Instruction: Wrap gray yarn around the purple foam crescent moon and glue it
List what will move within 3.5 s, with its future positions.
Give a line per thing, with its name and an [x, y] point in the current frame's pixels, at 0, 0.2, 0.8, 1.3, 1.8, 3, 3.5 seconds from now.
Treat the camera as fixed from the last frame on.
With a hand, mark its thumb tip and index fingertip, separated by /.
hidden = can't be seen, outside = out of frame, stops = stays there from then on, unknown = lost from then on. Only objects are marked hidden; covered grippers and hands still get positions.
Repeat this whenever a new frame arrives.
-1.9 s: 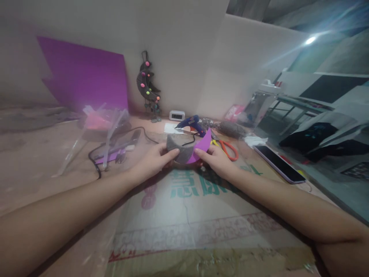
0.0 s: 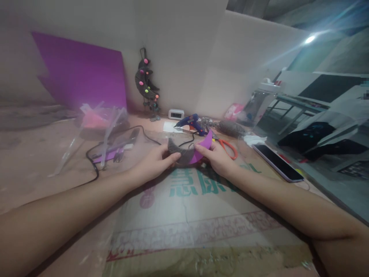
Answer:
purple foam crescent moon partly wrapped in gray yarn: [190, 157] [190, 159] [190, 158] [189, 155] [189, 153] [183, 143] [183, 144]
left hand: [181, 155]/[177, 160] [181, 157]/[178, 161] [182, 156]/[181, 159] [181, 153]/[178, 157] [180, 153]/[176, 158] [173, 144]/[169, 152] [174, 144]/[170, 153]

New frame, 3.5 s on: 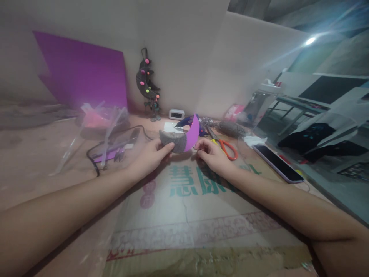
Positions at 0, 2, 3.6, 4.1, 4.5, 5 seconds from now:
purple foam crescent moon partly wrapped in gray yarn: [184, 144] [186, 147] [187, 148] [187, 148] [188, 148] [191, 156]
left hand: [175, 144]/[170, 153] [177, 148]/[172, 154] [178, 148]/[173, 153] [178, 148]/[173, 153] [178, 148]/[173, 153] [181, 154]/[179, 158]

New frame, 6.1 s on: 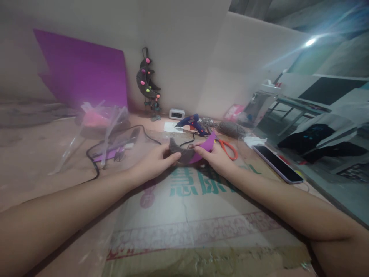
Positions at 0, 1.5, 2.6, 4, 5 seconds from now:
purple foam crescent moon partly wrapped in gray yarn: [191, 156] [193, 152] [181, 160] [182, 158] [180, 154]
gray yarn strand: hidden hidden [188, 151] [187, 150] [182, 162]
left hand: [181, 155]/[181, 157] [181, 150]/[178, 151] [179, 149]/[176, 141] [179, 149]/[173, 157] [176, 145]/[171, 159]
right hand: [194, 147]/[190, 148] [191, 156]/[191, 160] [197, 152]/[189, 149] [193, 153]/[190, 151] [198, 154]/[191, 149]

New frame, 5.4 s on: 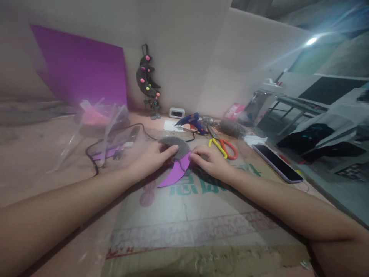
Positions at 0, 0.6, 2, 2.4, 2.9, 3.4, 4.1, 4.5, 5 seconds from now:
purple foam crescent moon partly wrapped in gray yarn: [182, 157] [184, 162] [179, 165] stops
gray yarn strand: [181, 165] [184, 171] [178, 173] [178, 174] [176, 175] stops
left hand: [180, 147]/[175, 159] [181, 156]/[174, 163] [182, 152]/[170, 164] [183, 152]/[169, 164] [182, 153]/[170, 163] stops
right hand: [190, 155]/[190, 161] [191, 155]/[194, 164] [193, 161]/[184, 154] [194, 164]/[185, 156] [192, 164]/[185, 158] stops

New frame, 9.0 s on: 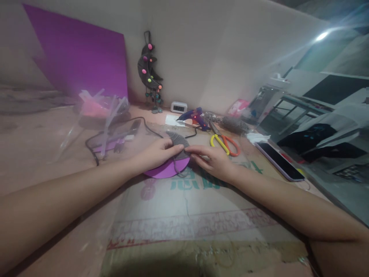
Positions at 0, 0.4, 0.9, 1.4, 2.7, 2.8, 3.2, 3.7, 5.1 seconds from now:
purple foam crescent moon partly wrapped in gray yarn: [179, 157] [179, 157] [179, 156] [179, 156] [180, 157] [180, 157] [180, 157] [179, 157] [179, 146]
gray yarn strand: [176, 168] [176, 169] [177, 168] [176, 168] [177, 168] [177, 168] [177, 168] [177, 168] [177, 155]
left hand: [184, 146]/[171, 154] [184, 147]/[170, 155] [184, 145]/[170, 154] [184, 146]/[170, 154] [184, 146]/[171, 154] [183, 146]/[172, 154] [184, 146]/[171, 154] [183, 146]/[171, 155] [178, 136]/[170, 148]
right hand: [192, 156]/[184, 151] [193, 156]/[184, 151] [194, 159]/[184, 149] [193, 157]/[184, 150] [193, 156]/[184, 149] [193, 156]/[183, 149] [193, 156]/[184, 150] [193, 157]/[183, 150] [187, 163]/[184, 158]

